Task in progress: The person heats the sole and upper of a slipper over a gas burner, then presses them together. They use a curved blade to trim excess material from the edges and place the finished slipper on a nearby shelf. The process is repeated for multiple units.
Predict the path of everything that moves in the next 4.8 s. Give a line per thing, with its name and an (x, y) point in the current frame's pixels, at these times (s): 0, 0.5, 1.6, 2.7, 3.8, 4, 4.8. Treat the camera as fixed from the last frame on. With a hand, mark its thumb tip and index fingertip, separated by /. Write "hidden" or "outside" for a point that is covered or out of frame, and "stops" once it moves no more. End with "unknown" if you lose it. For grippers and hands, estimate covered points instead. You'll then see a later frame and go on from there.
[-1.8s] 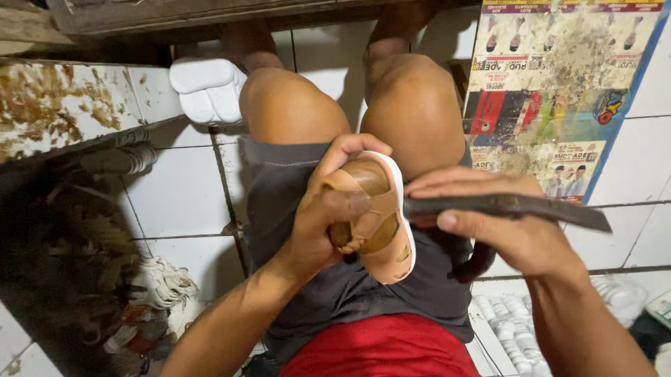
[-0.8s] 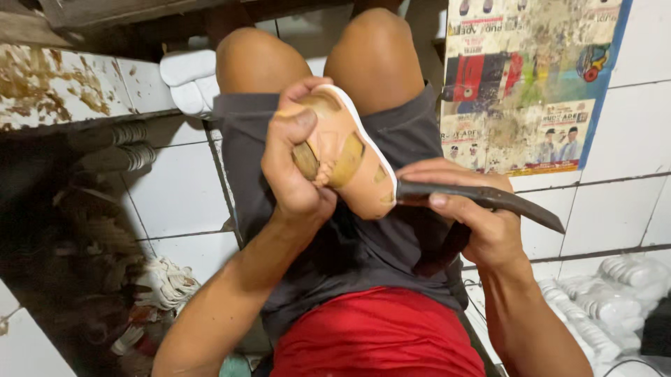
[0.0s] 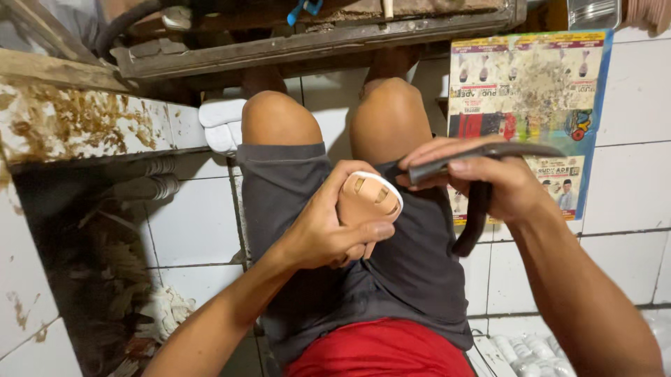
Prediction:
peach sandal with white sole: (368, 202) (387, 211) (362, 196) (355, 187) (361, 191) (362, 189) (367, 187)
dark cobbler's hammer with curved blade: (482, 159) (472, 133) (480, 220) (468, 241) (478, 182) (482, 175) (487, 161)
left hand: (386, 234)/(376, 189) (399, 233)/(386, 189) (364, 166)/(377, 172) (362, 173)/(360, 155) (367, 175)/(372, 161) (373, 182)/(375, 164) (387, 191)/(379, 170)
right hand: (456, 168)/(420, 166) (437, 186)/(407, 183) (429, 229)/(415, 207) (415, 231)/(406, 206) (441, 192)/(420, 176) (444, 192)/(422, 176) (442, 189)/(417, 167)

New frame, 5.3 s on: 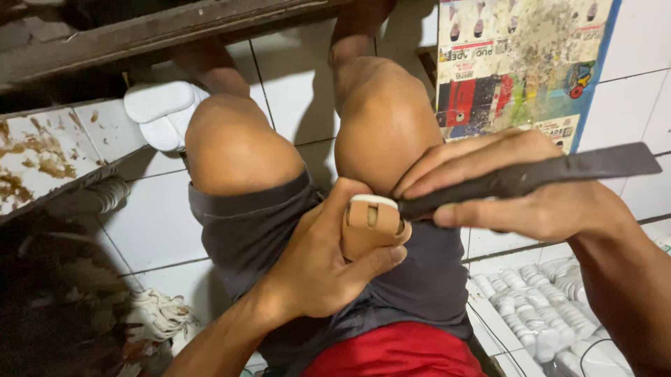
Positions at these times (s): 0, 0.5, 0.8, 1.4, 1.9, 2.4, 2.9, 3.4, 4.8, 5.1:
peach sandal with white sole: (373, 226) (387, 236) (370, 264) (329, 180) (323, 185) (311, 184) (325, 186) (341, 190) (343, 228) (340, 227)
dark cobbler's hammer with curved blade: (519, 180) (512, 156) (553, 138) (485, 273) (482, 258) (479, 257) (480, 234) (487, 225) (477, 219) (470, 217)
left hand: (401, 249)/(378, 210) (410, 254)/(392, 218) (380, 282)/(360, 221) (327, 165)/(311, 131) (330, 183)/(268, 128) (349, 198)/(251, 148) (370, 205)/(277, 148) (384, 207)/(310, 142) (345, 228)/(348, 166) (344, 224)/(346, 158)
right hand: (455, 218)/(425, 195) (436, 224)/(404, 212) (482, 191)/(441, 169) (461, 252)/(430, 207) (446, 248)/(417, 215) (430, 251)/(410, 220) (434, 235)/(409, 213) (424, 225)/(405, 202) (418, 234)/(394, 211) (419, 221)/(395, 199)

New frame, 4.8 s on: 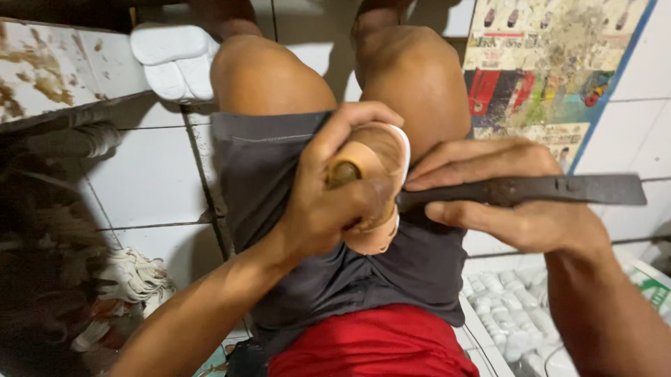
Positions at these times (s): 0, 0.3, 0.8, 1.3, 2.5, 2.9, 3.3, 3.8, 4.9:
peach sandal with white sole: (370, 186) (368, 184) (369, 187) (376, 188) (457, 258) (432, 263) (431, 272) (428, 280) (412, 99)
dark cobbler's hammer with curved blade: (514, 191) (508, 187) (512, 169) (538, 153) (575, 228) stops
left hand: (374, 184)/(384, 123) (377, 179)/(384, 114) (372, 191)/(384, 116) (388, 211)/(391, 124) (474, 312)/(483, 206) (461, 327)/(459, 229) (457, 338)/(454, 240) (447, 339)/(435, 186) (416, 120)/(413, 43)
right hand: (442, 205)/(419, 180) (447, 191)/(424, 166) (466, 177)/(433, 155) (478, 181)/(446, 154) (437, 304)/(509, 180) (422, 312)/(455, 191) (428, 322)/(456, 204) (409, 319)/(450, 213) (426, 97)/(439, 7)

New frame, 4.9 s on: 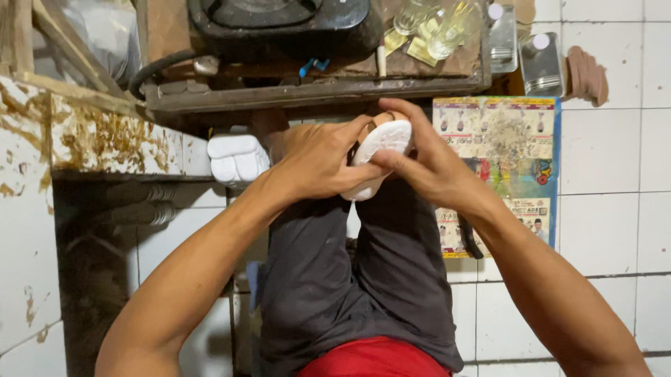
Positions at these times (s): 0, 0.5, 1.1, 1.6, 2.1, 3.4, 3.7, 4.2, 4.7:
peach sandal with white sole: (375, 157) (391, 176) (404, 241) (395, 254) (402, 257) (536, 207) (540, 185) (455, 168) (454, 187)
left hand: (379, 169)/(374, 130) (400, 188)/(404, 125) (417, 261)/(380, 205) (402, 248)/(370, 222) (401, 274)/(369, 221) (368, 247)/(368, 210) (388, 238)/(391, 209) (465, 161)/(469, 151) (450, 215)/(454, 170)
right hand: (380, 153)/(383, 113) (431, 181)/(393, 158) (397, 264)/(442, 245) (387, 280)/(429, 258) (415, 282)/(433, 268) (537, 206)/(575, 206) (560, 191)/(529, 179) (467, 188)/(439, 180) (449, 200)/(455, 154)

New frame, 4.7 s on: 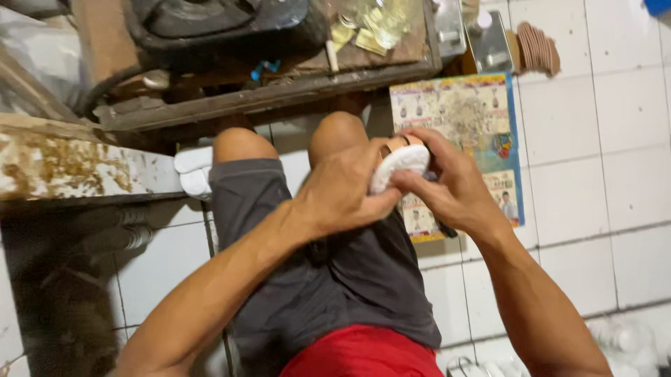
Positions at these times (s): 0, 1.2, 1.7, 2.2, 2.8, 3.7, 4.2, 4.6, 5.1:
peach sandal with white sole: (399, 168) outside outside hidden hidden hidden hidden hidden hidden
peach sandal upper on wooden last: hidden outside outside (294, 171) (373, 42) (314, 66) (299, 69) stops
white rubber sole: (194, 159) (194, 159) (194, 159) (194, 159) (195, 166) (197, 177) outside outside outside
left hand: (398, 194)/(397, 151) outside outside outside (211, 157)/(206, 135) (207, 188)/(198, 179) outside outside outside
right hand: (396, 180)/(396, 135) outside outside (328, 125)/(278, 139) (416, 28)/(359, 18) (338, 43)/(309, 49) (303, 47)/(288, 44) (313, 37)/(288, 41) (318, 36)/(285, 49)

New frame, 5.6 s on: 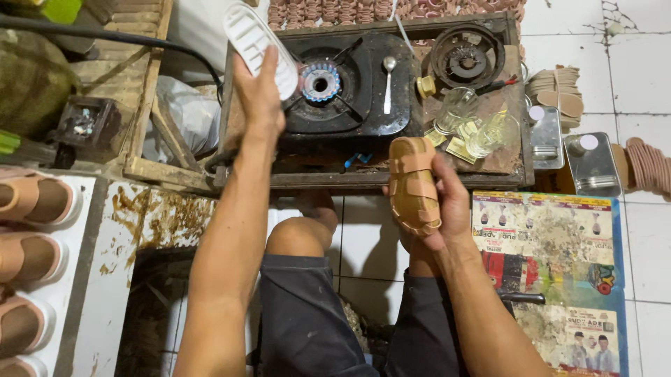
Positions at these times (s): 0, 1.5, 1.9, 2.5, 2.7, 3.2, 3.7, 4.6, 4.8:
peach sandal upper on wooden last: (415, 185) (300, 52) (304, 59) (425, 197) (424, 258) (375, 293) (378, 302) (373, 310) (372, 321)
white rubber sole: (260, 50) (354, 223) (350, 214) (336, 214) (353, 242) (353, 252) (350, 266) (356, 266) (357, 273)
left hand: (281, 29)/(262, 14) (323, 205)/(337, 182) (319, 195)/(331, 172) (287, 193)/(317, 166) (300, 221)/(335, 191) (324, 275)/(345, 234) (310, 264)/(333, 230) (326, 294)/(347, 257) (325, 304)/(347, 267)
right hand: (440, 156)/(406, 153) (285, 46)/(294, 36) (284, 53)/(300, 55) (455, 170)/(403, 163) (448, 247)/(413, 219) (354, 324)/(401, 263) (360, 318)/(396, 260) (352, 339)/(391, 285) (349, 348)/(390, 299)

